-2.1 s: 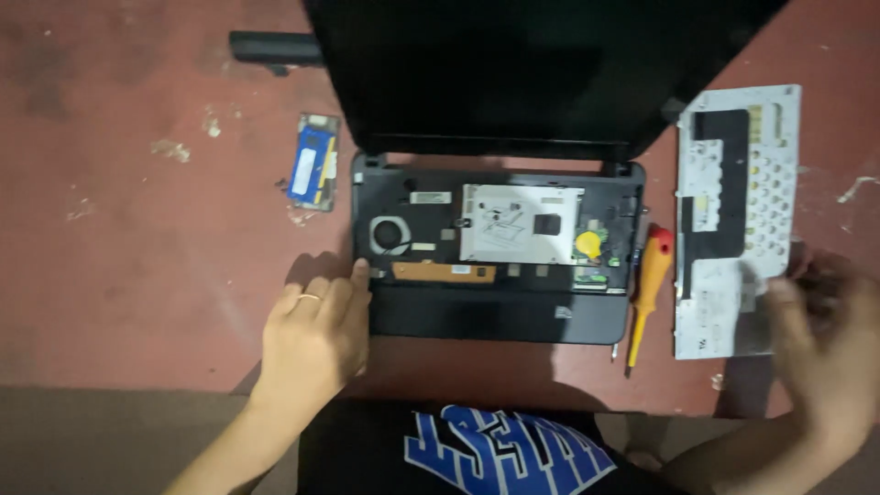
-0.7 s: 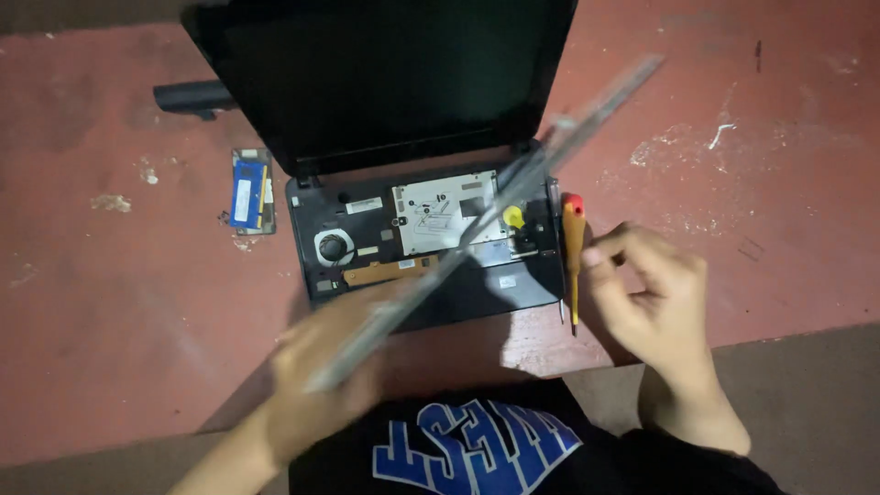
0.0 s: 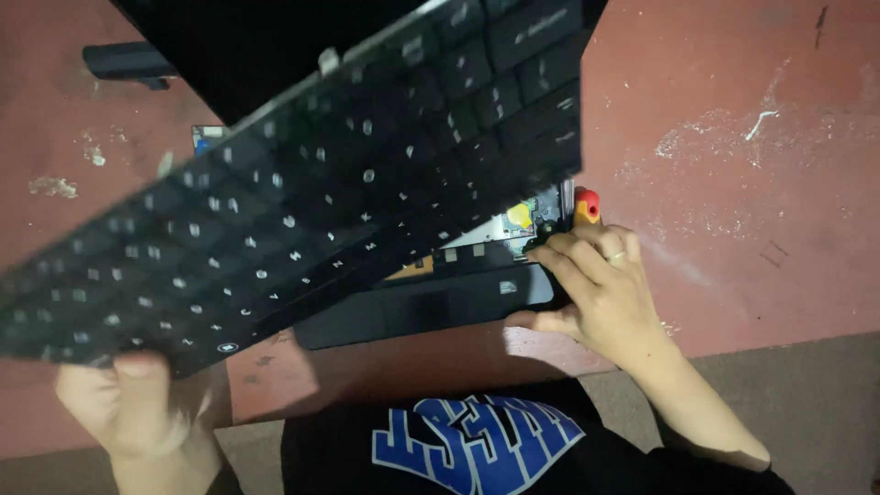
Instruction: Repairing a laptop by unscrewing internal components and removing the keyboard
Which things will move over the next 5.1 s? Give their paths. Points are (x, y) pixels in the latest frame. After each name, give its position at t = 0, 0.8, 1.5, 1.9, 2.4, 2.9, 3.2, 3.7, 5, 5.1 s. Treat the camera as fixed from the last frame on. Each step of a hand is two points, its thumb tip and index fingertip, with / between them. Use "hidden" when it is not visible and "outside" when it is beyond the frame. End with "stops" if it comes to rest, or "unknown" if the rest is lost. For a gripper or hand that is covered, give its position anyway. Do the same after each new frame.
black laptop keyboard: (323, 199) (445, 163) (452, 175) (454, 174) (449, 175) (449, 173) (449, 176) (446, 175) (416, 235) (416, 237)
left hand: (145, 352)/(119, 292) (270, 244)/(303, 204) (301, 245)/(335, 216) (304, 246)/(334, 213) (303, 244)/(337, 217) (301, 246)/(334, 218) (303, 246)/(336, 218) (302, 245)/(335, 217) (303, 268)/(251, 289) (306, 268)/(252, 290)
right hand: (510, 328)/(537, 253) (557, 224)/(554, 218) (552, 236)/(549, 252) (554, 238)/(554, 256) (545, 244)/(564, 252) (544, 248)/(598, 266) (545, 255)/(587, 269) (530, 259)/(575, 274) (565, 217)/(550, 174) (567, 218)/(550, 172)

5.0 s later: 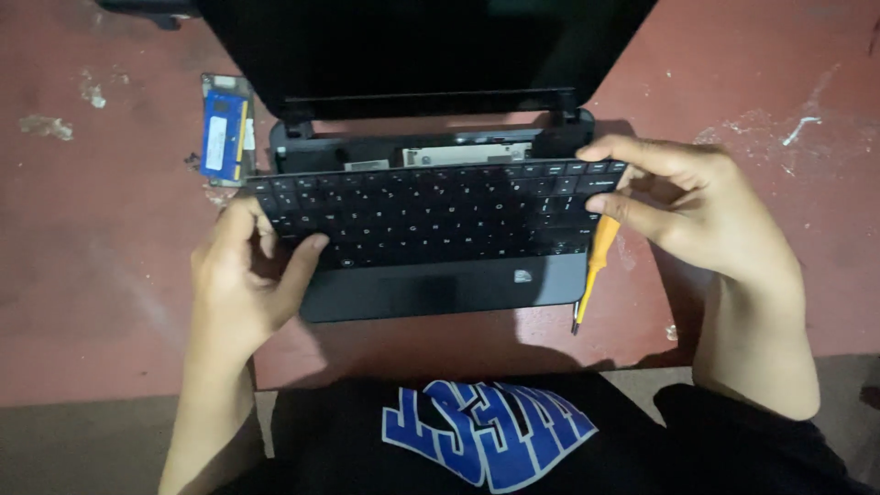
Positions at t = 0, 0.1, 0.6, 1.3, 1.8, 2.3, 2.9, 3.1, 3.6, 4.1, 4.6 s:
black HP laptop: (435, 172) (435, 172) (435, 172) (419, 173) (464, 207) (465, 214) (493, 163) (496, 162) (505, 159) (534, 137) (564, 124)
left hand: (319, 236)/(265, 254) (322, 237)/(266, 255) (421, 281)/(393, 197) (458, 303)/(446, 202) (439, 290)/(417, 212) (236, 231)/(283, 194) (255, 225)/(276, 189) (268, 225)/(293, 194) (298, 229)/(291, 209) (90, 178)/(113, 157) (175, 186)/(174, 155)
right hand: (594, 207)/(584, 161) (596, 208)/(584, 159) (566, 204)/(565, 144) (429, 4)/outside (494, 354)/(489, 313) (635, 228)/(639, 250) (606, 240)/(620, 214) (618, 240)/(634, 209) (644, 212)/(646, 217) (705, 176)/(710, 184) (722, 106)/(730, 103)

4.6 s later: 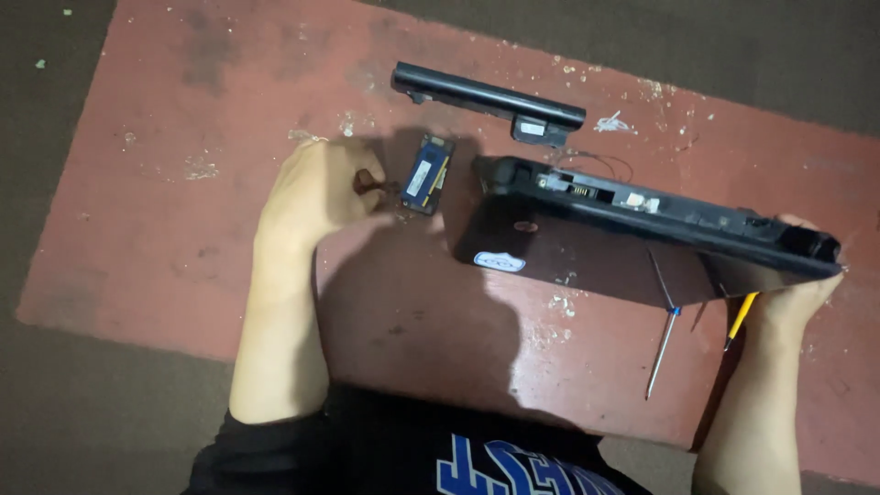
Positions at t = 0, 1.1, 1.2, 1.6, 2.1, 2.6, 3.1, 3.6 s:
black HP laptop: (643, 231) (662, 212) (662, 212) (662, 212) (662, 212) (662, 212) (662, 212) (636, 200)
yellow screwdriver with red cap: (743, 316) outside outside (869, 359) (838, 349) outside outside (764, 292)
tiny screw: hidden hidden (707, 192) (738, 170) (731, 143) (700, 195) (690, 235) (634, 223)
left hand: (375, 199)/(381, 179) (614, 140)/(608, 188) (714, 127)/(687, 192) (735, 135)/(732, 173) (731, 124)/(734, 154) (703, 147)/(725, 94) (400, 193)/(498, 109) (508, 159)/(540, 144)
right hand: (773, 240)/(779, 239) outside outside/(875, 331) (860, 390)/outside (794, 393)/outside outside outside/(861, 317) (758, 326)/(810, 301)

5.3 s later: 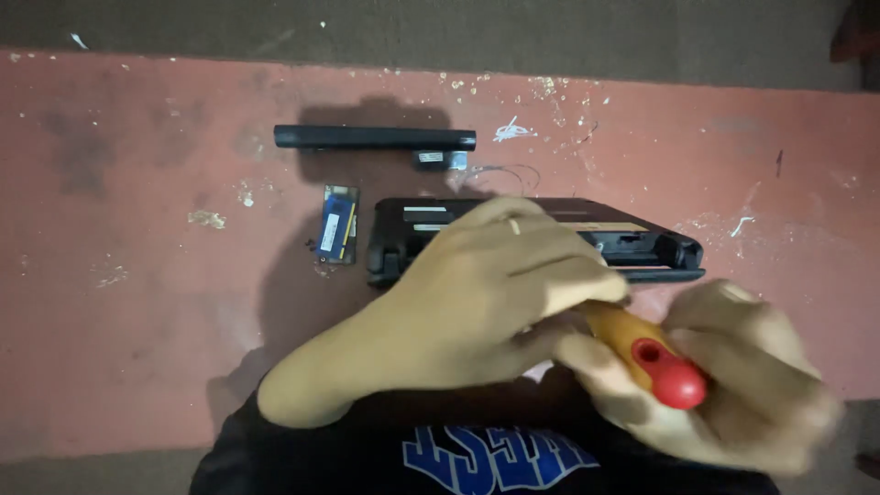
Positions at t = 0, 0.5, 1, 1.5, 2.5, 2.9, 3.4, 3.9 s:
yellow screwdriver with red cap: (626, 337) (622, 307) (630, 300) (629, 316) (617, 287) (601, 324) (579, 327) (577, 343)
left hand: (596, 331)/(616, 282) (599, 333)/(669, 260) (604, 297)/(625, 268) (599, 307)/(623, 284) (521, 326)/(576, 197) (503, 295)/(493, 244) (486, 279)/(487, 259) (479, 268)/(492, 257)
right hand: (591, 344)/(667, 344) (661, 389)/(660, 367) (678, 364)/(659, 340) (638, 416)/(694, 317) (616, 319)/(638, 320) (622, 398)/(600, 384) (557, 367)/(580, 334) (566, 357)/(569, 314)

